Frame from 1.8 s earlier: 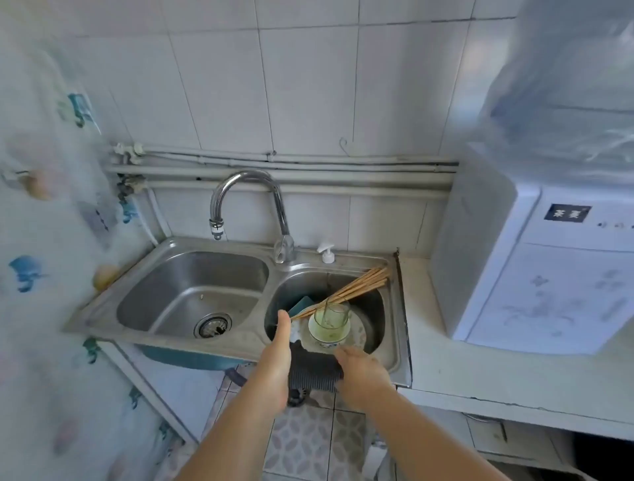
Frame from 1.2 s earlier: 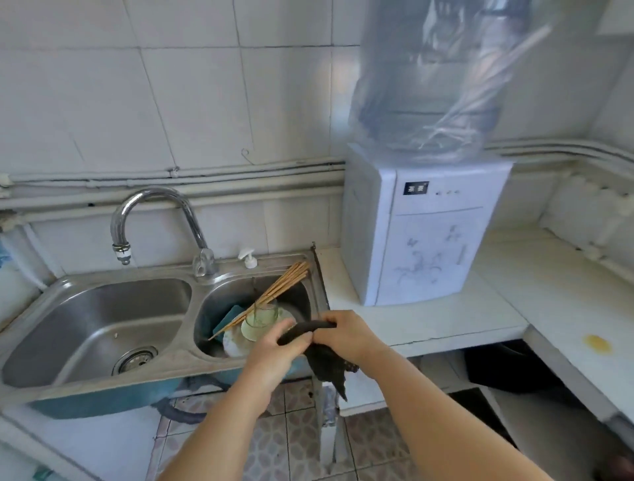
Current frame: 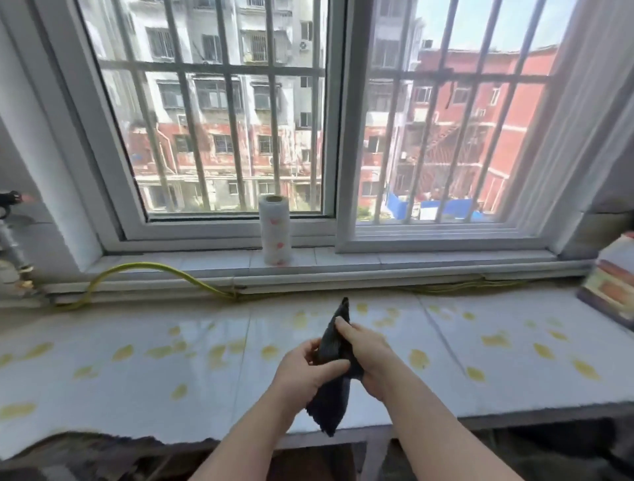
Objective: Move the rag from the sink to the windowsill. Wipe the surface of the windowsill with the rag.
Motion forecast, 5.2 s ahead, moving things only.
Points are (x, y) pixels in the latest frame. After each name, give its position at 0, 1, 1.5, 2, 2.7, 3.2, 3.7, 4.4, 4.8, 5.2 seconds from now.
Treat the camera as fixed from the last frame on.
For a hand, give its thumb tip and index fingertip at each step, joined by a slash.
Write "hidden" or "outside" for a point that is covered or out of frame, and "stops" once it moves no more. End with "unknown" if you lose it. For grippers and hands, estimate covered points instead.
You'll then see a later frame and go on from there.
dark gray rag: (334, 372) (519, 337) (585, 344) (565, 356) (620, 347) (594, 326) (597, 327) (530, 350) (539, 365) (563, 361)
left hand: (344, 367)/(336, 351) (520, 308)/(532, 320) (575, 322)/(587, 327) (490, 326)/(482, 311) (514, 323)/(504, 311) (512, 315)/(498, 303) (508, 351)/(493, 344) (472, 334)/(438, 323) (455, 348)/(434, 326) (449, 348)/(433, 326)
right hand: (333, 320)/(325, 332) (524, 325)/(524, 312) (609, 345)/(624, 332) (529, 355)/(531, 370) (591, 344)/(591, 331) (569, 325)/(577, 312) (578, 328)/(578, 316) (517, 354)/(515, 354) (514, 363)/(519, 363) (530, 351)/(546, 343)

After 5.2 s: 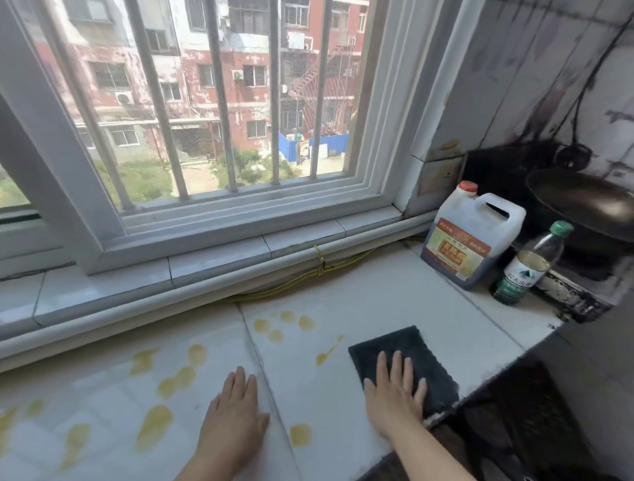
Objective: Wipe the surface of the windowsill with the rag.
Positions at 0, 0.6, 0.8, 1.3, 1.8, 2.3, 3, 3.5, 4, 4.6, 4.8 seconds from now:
dark gray rag: (402, 371) (343, 402) (352, 401) (360, 359) (301, 311) (321, 309) (235, 373) (240, 438) (232, 458) (274, 459) (252, 465)
left hand: (266, 401)/(249, 365) (267, 402)/(249, 364) (267, 403)/(251, 366) (268, 398)/(252, 366) (256, 358)/(239, 338) (262, 350)/(243, 333) (166, 437)/(157, 402) outside/(125, 457) outside outside outside
right hand: (367, 369)/(386, 345) (313, 447)/(326, 410) (327, 445)/(337, 408) (331, 385)/(339, 349) (282, 333)/(282, 307) (302, 333)/(302, 308) (212, 408)/(214, 369) outside/(225, 478) outside/(204, 450) outside/(252, 445) outside/(230, 438)

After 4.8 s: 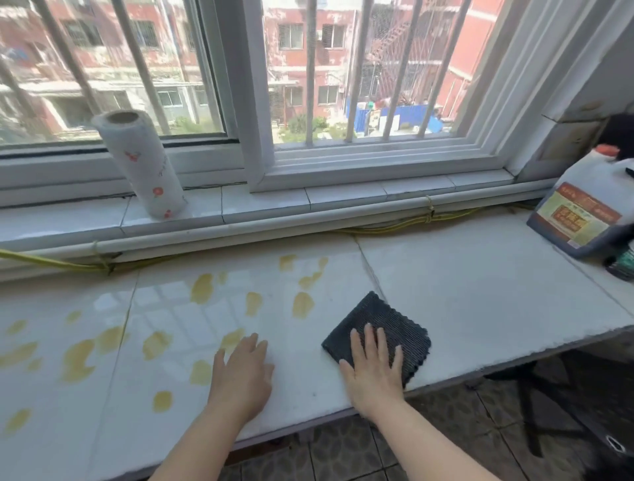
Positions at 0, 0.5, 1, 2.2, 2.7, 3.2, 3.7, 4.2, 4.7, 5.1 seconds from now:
dark gray rag: (377, 340) (369, 329) (325, 265) (324, 300) (253, 344) (224, 334) (224, 269) (250, 292) (254, 345) (202, 360)
left hand: (267, 354)/(262, 329) (209, 339)/(210, 316) (207, 306)/(204, 290) (188, 318)/(189, 301) (98, 362)/(113, 339) (117, 347)/(131, 326) (85, 329)/(95, 311) (96, 327)/(108, 313) (89, 362)/(105, 340) (110, 366)/(126, 347)
right hand: (342, 350)/(357, 321) (338, 331)/(359, 309) (305, 276)/(316, 256) (300, 309)/(316, 285) (227, 357)/(248, 326) (188, 355)/(227, 318) (197, 276)/(214, 254) (226, 301)/(245, 277) (225, 353)/(251, 326) (164, 402)/(197, 369)

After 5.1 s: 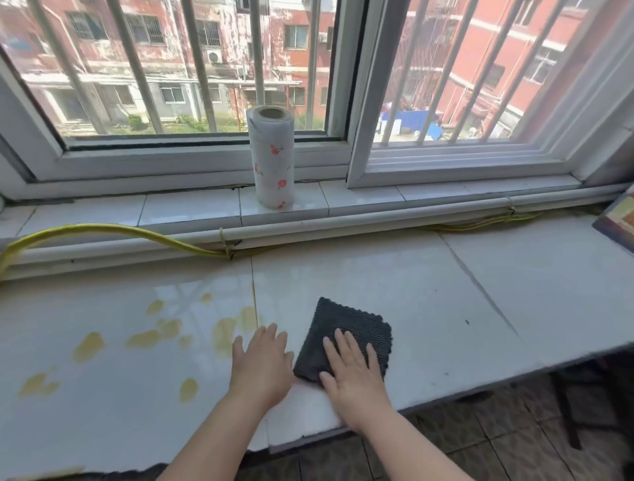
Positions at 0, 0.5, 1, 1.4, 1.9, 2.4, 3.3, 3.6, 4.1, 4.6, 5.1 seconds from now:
dark gray rag: (344, 342) (387, 361) (362, 374) (166, 410) (275, 347) (307, 308) (323, 292) (210, 310) (228, 328) (78, 307) (100, 344)
left hand: (287, 342)/(286, 327) (303, 404)/(295, 380) (226, 440)/(221, 407) (84, 449)/(91, 417) (91, 430)/(111, 408) (132, 382)/(139, 360) (114, 361)/(118, 341) (49, 374)/(63, 350) outside/(23, 334) outside outside/(16, 319)
right hand: (323, 378)/(332, 350) (367, 387)/(367, 348) (337, 397)/(343, 356) (120, 468)/(140, 399) (242, 360)/(262, 327) (281, 321)/(295, 295) (296, 300)/(311, 279) (181, 325)/(201, 296) (198, 339)/(223, 311) (49, 333)/(63, 300) (56, 387)/(93, 356)

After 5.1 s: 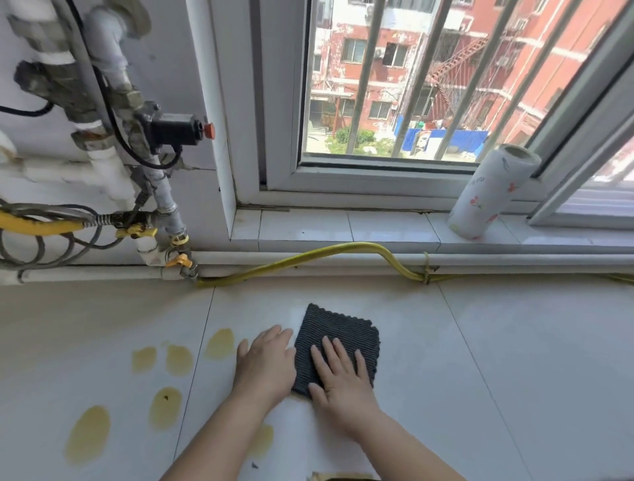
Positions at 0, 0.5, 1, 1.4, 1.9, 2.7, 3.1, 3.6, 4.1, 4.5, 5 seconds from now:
dark gray rag: (336, 351) (342, 383) (443, 407) (431, 419) (242, 420) (180, 348) (260, 322) (237, 360) (95, 445) (97, 429) (146, 330)
left hand: (290, 339)/(290, 319) (293, 376)/(294, 349) (335, 439)/(328, 404) (291, 469)/(288, 431) (150, 428)/(168, 409) (93, 396)/(103, 373) (66, 409)/(78, 380) (58, 416)/(73, 385) (6, 446)/(26, 409) outside/(9, 425) outside
right hand: (313, 387)/(322, 360) (314, 412)/(319, 372) (414, 422)/(421, 381) (406, 437)/(409, 391) outside/(227, 453) (159, 377)/(160, 339) (229, 339)/(245, 306) (214, 386)/(223, 345) outside/(74, 431) outside/(76, 415) (109, 353)/(126, 317)

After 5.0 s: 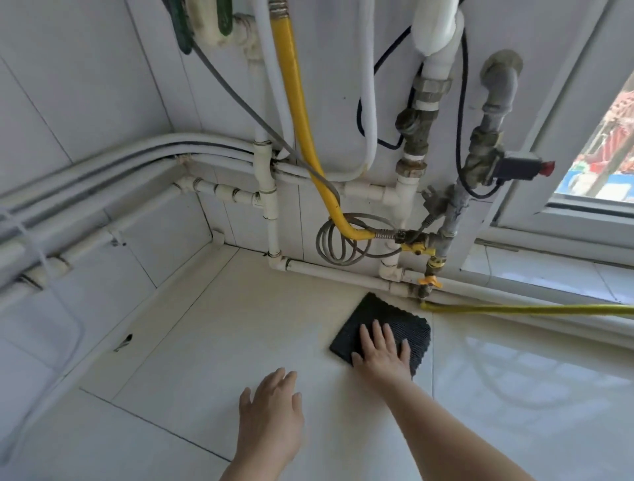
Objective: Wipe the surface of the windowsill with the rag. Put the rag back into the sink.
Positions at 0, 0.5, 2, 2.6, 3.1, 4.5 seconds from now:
dark gray rag: (381, 336) (414, 361) outside (494, 479) outside hidden
left hand: (293, 382)/(292, 358) (311, 369)/(309, 347) outside outside outside unknown
right hand: (353, 347)/(362, 319) (387, 376)/(392, 345) outside outside/(457, 453) outside unknown

